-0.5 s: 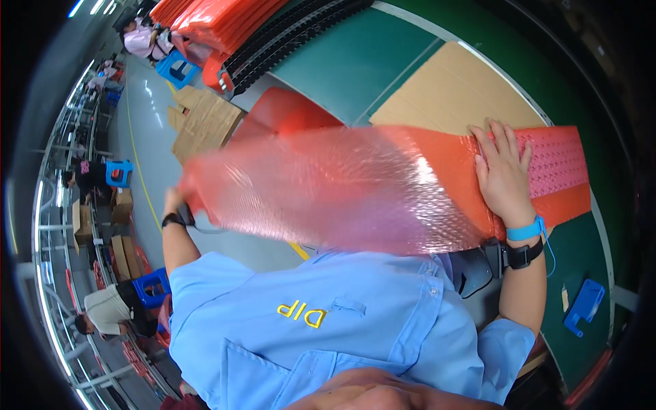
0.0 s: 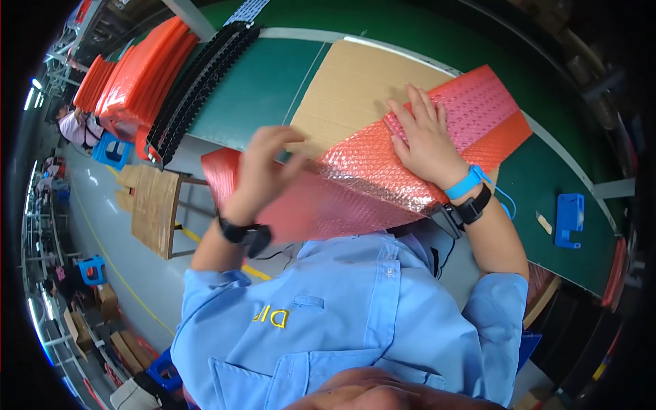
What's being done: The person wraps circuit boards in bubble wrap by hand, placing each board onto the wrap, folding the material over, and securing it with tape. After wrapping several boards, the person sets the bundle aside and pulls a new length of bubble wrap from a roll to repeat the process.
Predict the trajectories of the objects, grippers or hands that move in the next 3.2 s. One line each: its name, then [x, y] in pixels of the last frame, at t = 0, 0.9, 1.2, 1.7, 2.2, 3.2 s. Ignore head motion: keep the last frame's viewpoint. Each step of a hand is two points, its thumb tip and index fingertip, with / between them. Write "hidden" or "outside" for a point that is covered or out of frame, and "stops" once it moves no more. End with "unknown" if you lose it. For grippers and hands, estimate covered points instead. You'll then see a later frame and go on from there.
pink bubble wrap sheet: [384, 174] [388, 170] [404, 163] [393, 162] stops
white circuit board: [247, 10] [247, 10] outside outside [512, 110] [473, 106]
left hand: [297, 152]/[296, 139] [288, 25]/[274, 14] [280, 25]/[257, 8] outside/[354, 5] [386, 116]/[396, 99] [387, 130]/[379, 112]
right hand: [399, 133]/[391, 106] [394, 145]/[394, 110] [388, 148]/[389, 111] [402, 128]/[426, 87] [517, 61]/[513, 57] [499, 72]/[500, 71]

